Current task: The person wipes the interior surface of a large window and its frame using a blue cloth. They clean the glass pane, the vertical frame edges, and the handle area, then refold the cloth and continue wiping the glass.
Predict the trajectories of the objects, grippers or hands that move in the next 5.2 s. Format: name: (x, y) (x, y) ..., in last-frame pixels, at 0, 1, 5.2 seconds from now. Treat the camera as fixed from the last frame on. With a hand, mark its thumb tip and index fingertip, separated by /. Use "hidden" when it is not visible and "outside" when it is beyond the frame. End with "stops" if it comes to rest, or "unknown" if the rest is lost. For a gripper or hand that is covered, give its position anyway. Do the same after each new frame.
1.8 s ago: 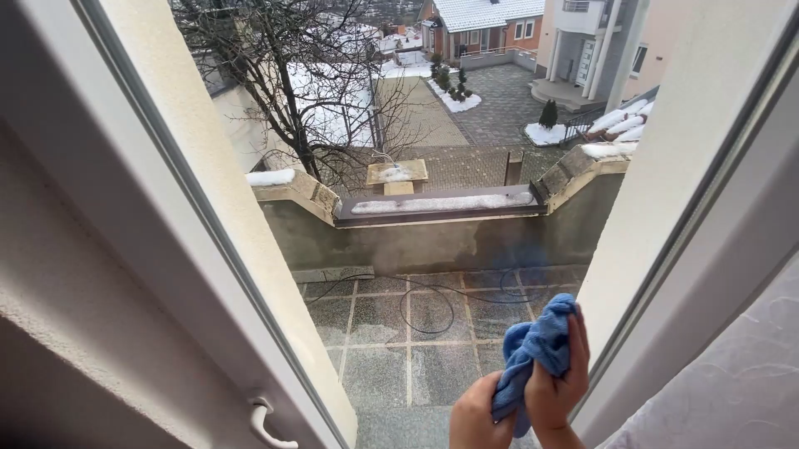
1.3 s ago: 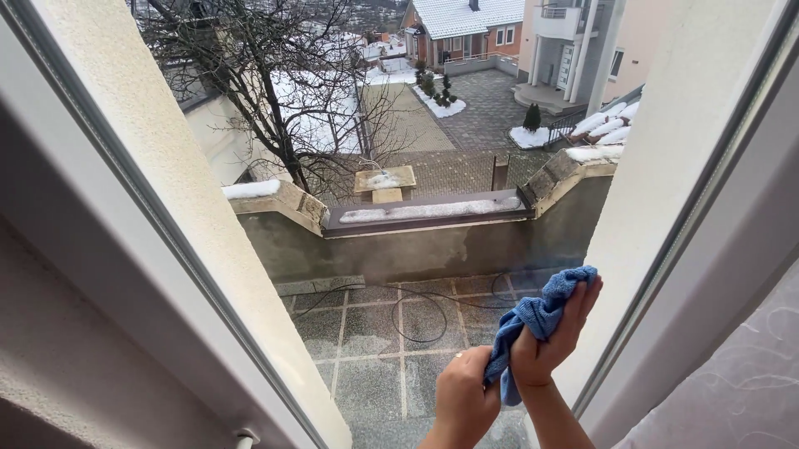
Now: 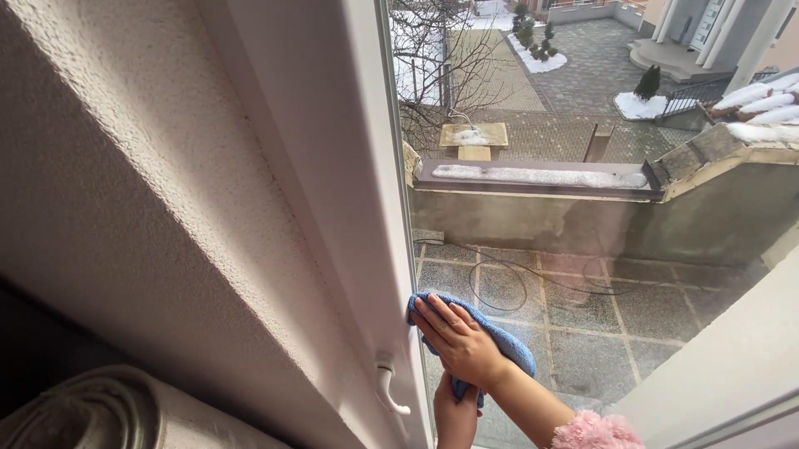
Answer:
blue cleaning cloth: (492, 335) (501, 400) (756, 318)
left hand: (476, 381)/(471, 368) (497, 443)/(494, 430) outside
right hand: (440, 336)/(412, 315) (451, 404)/(422, 394) outside

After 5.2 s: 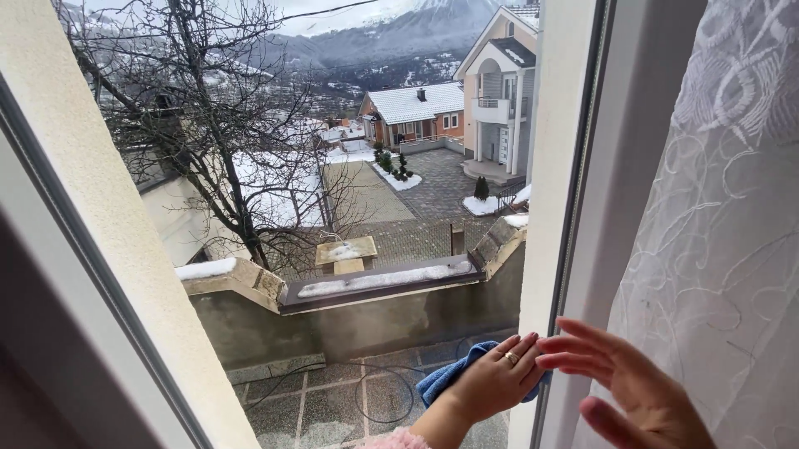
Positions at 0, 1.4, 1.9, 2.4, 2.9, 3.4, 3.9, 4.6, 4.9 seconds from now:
blue cleaning cloth: (459, 370) (437, 151) (94, 221) (95, 394) outside outside outside outside outside
left hand: (533, 375)/(546, 354) (429, 129)/(432, 105) (118, 224)/(31, 160) (25, 392)/(15, 360) outside outside outside outside outside
right hand: (552, 394)/(544, 331) (380, 227)/(415, 173) (124, 302)/(120, 243) (106, 411)/(81, 391) outside outside outside outside outside

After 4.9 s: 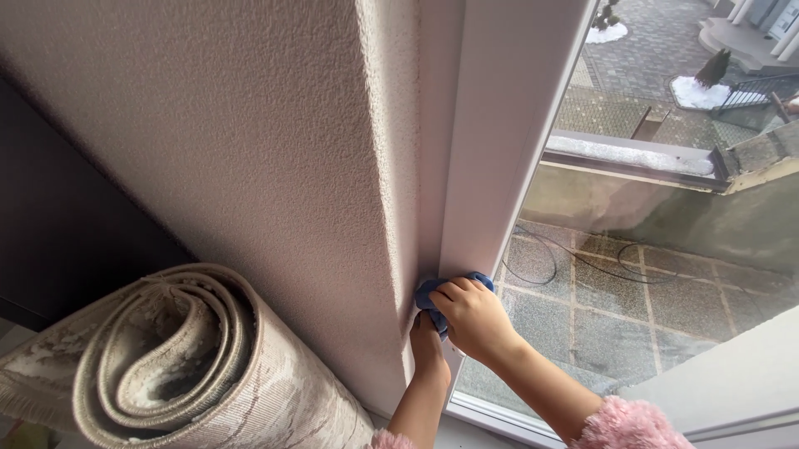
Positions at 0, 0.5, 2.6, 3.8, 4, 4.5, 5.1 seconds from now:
blue cleaning cloth: (443, 296) (461, 289) (459, 384) (422, 318) (426, 318) (425, 319) (433, 367)
left hand: (430, 312)/(442, 307) (418, 369)/(427, 360) (448, 386)/(449, 402) (442, 332)/(452, 297) (441, 340)/(448, 303) (442, 355)/(434, 321) (441, 369)/(436, 352)
right hand: (449, 307)/(434, 302) (440, 317)/(431, 314) (458, 391)/(452, 378) unknown

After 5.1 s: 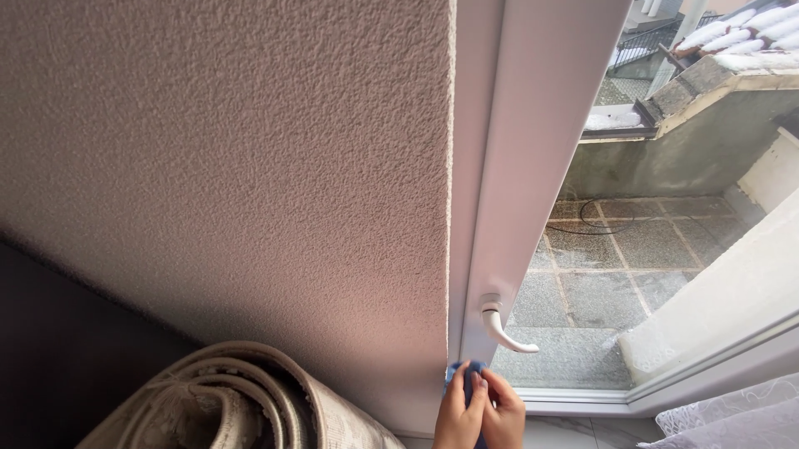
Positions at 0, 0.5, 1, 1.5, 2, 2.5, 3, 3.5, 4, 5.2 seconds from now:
blue cleaning cloth: (471, 380) (469, 336) (464, 343) (463, 343) (483, 354) (480, 351) (486, 328) (490, 332) (494, 326) (495, 325)
left hand: (482, 380)/(468, 363) (463, 373)/(454, 354) (471, 384)/(456, 374) (471, 388)/(463, 376) (486, 403)/(475, 396) (492, 374)/(487, 342) (504, 379)/(498, 352) (504, 372)/(496, 342) (503, 375)/(493, 349) (497, 373)/(491, 344)
right hand: (475, 383)/(477, 369) (465, 348)/(469, 319) (469, 347)/(468, 322) (469, 348)/(469, 320) (482, 356)/(479, 330) (482, 339)/(488, 319) (484, 329)/(496, 319) (506, 306)/(509, 303) (505, 298)/(510, 302) (484, 324)/(515, 316)

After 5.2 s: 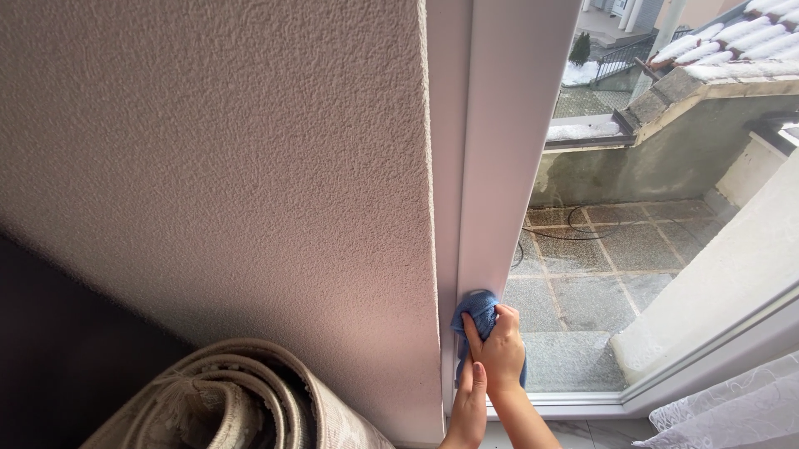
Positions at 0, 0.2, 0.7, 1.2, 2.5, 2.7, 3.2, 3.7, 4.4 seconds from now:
blue cleaning cloth: (477, 319) (476, 329) (495, 367) (473, 341) (499, 336) (467, 262) (466, 264) (460, 261) (462, 286)
left hand: (477, 362)/(472, 338) (475, 364)/(470, 348) (467, 359)/(461, 344) (463, 369)/(457, 352) (463, 376)/(458, 361) (461, 380)/(457, 362) (464, 373)/(460, 356) (459, 372)/(459, 355) (458, 368)/(457, 355)
right hand: (466, 319)/(496, 310) (465, 323)/(491, 332) (471, 351)/(468, 345) (468, 335)/(488, 341) (520, 310)/(523, 293) (484, 221)/(485, 222) (487, 233)/(490, 241) (472, 223)/(484, 237) (478, 274)/(488, 279)

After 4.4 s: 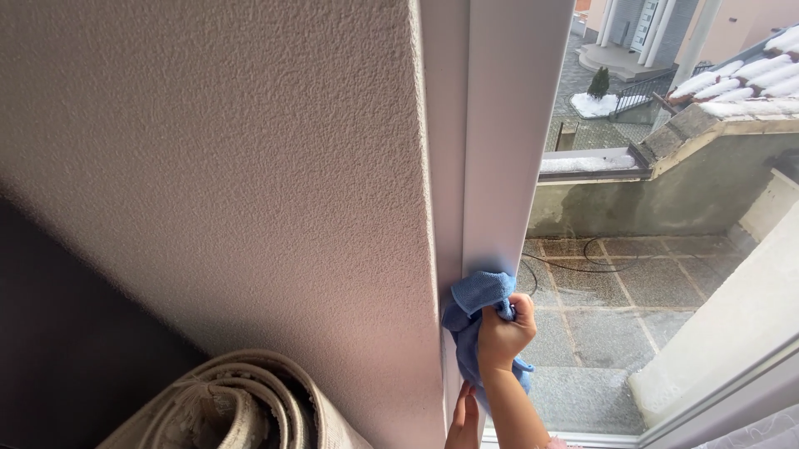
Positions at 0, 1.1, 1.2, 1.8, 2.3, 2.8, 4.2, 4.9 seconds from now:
blue cleaning cloth: (474, 312) (474, 286) (467, 282) (514, 347) (757, 338) outside outside outside
left hand: (469, 395)/(468, 382) (469, 407)/(470, 395) (473, 409)/(475, 396) (520, 408)/(516, 393) (715, 418)/(676, 381) outside (773, 412)/(782, 402) (787, 401)/(786, 387)
right hand: (490, 300)/(499, 305) (483, 280)/(490, 281) (474, 266)/(487, 270) (549, 330)/(554, 331) (755, 322)/(757, 302) outside outside outside

